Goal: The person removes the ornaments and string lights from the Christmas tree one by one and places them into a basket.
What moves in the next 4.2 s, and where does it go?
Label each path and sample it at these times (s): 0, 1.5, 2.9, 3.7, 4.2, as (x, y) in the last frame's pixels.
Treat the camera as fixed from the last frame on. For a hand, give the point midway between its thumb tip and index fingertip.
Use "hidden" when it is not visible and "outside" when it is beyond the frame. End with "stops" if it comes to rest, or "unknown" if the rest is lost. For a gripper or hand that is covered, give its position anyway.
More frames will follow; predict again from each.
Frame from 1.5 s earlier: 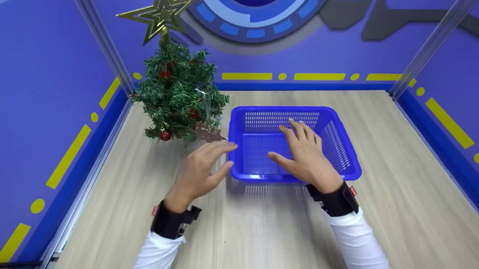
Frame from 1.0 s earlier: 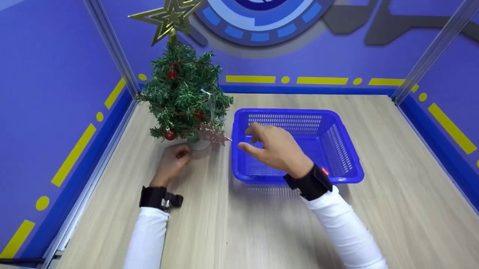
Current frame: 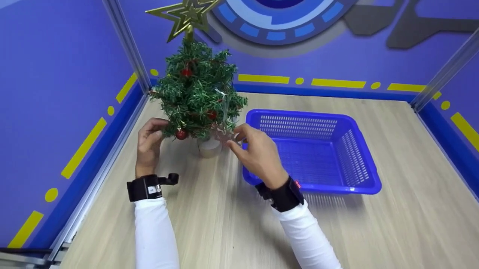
pink glitter snowflake ornament: (224, 134) (233, 136) (246, 131) (276, 127) (294, 173)
left hand: (170, 130) (178, 139) (175, 133) (182, 134) (178, 135)
right hand: (233, 140) (247, 137) (260, 130) (291, 128) (298, 164)

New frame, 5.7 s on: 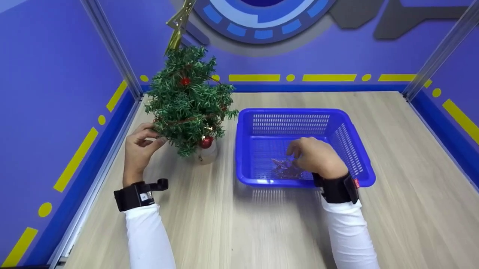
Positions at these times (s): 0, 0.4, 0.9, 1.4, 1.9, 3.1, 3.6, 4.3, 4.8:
pink glitter snowflake ornament: (287, 169) (288, 169) (281, 172) (281, 167) (281, 183) stops
red bauble: (205, 142) (205, 142) (205, 142) (205, 142) (205, 142) (216, 139) (224, 121) (239, 142) (276, 187)
left hand: (167, 142) (166, 142) (167, 140) (168, 139) (169, 140) (163, 125) (166, 131) (165, 136) (158, 120)
right hand: (293, 162) (295, 163) (292, 169) (292, 163) (259, 154) (221, 144) (231, 125) (245, 149) (282, 195)

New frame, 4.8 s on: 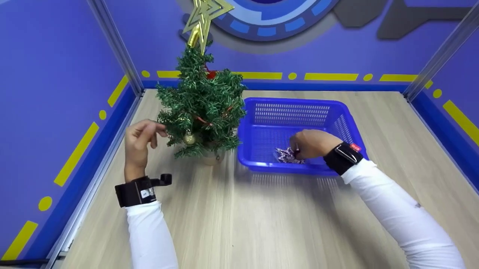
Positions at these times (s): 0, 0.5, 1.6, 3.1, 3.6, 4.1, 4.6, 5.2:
gold bauble: (189, 139) (189, 139) (189, 139) (210, 136) (226, 127) (261, 122) (288, 132) (291, 156)
left hand: (166, 129) (170, 119) (169, 129) (168, 140) (170, 149) (173, 149) (163, 133) (165, 116)
right hand: (301, 159) (301, 160) (269, 142) (212, 140) (227, 131) (261, 126) (288, 138) (291, 158)

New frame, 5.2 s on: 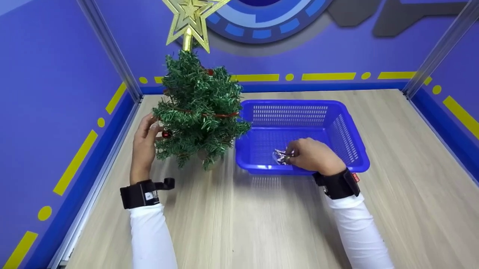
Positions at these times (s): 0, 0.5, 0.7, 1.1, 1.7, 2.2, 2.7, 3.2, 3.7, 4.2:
left hand: (162, 122) (162, 127) (161, 131) (164, 142) (159, 139) (164, 129) (167, 140) (162, 135) (162, 120) (162, 126)
right hand: (289, 160) (278, 163) (276, 168) (272, 161) (272, 173) (280, 175) (266, 167) (261, 170) (258, 170) (233, 164)

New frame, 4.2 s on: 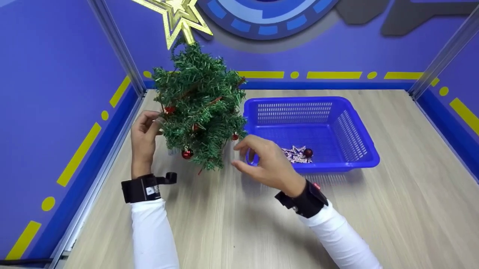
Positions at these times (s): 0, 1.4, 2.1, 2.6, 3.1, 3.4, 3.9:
red bauble: (187, 154) (201, 146) (232, 129) (257, 149) (275, 162) (284, 169) (284, 169)
left hand: (166, 120) (165, 131) (167, 136) (154, 122) (164, 119) (165, 123) (166, 123)
right hand: (237, 160) (200, 151) (239, 131) (289, 157) (293, 165) (280, 158) (244, 96)

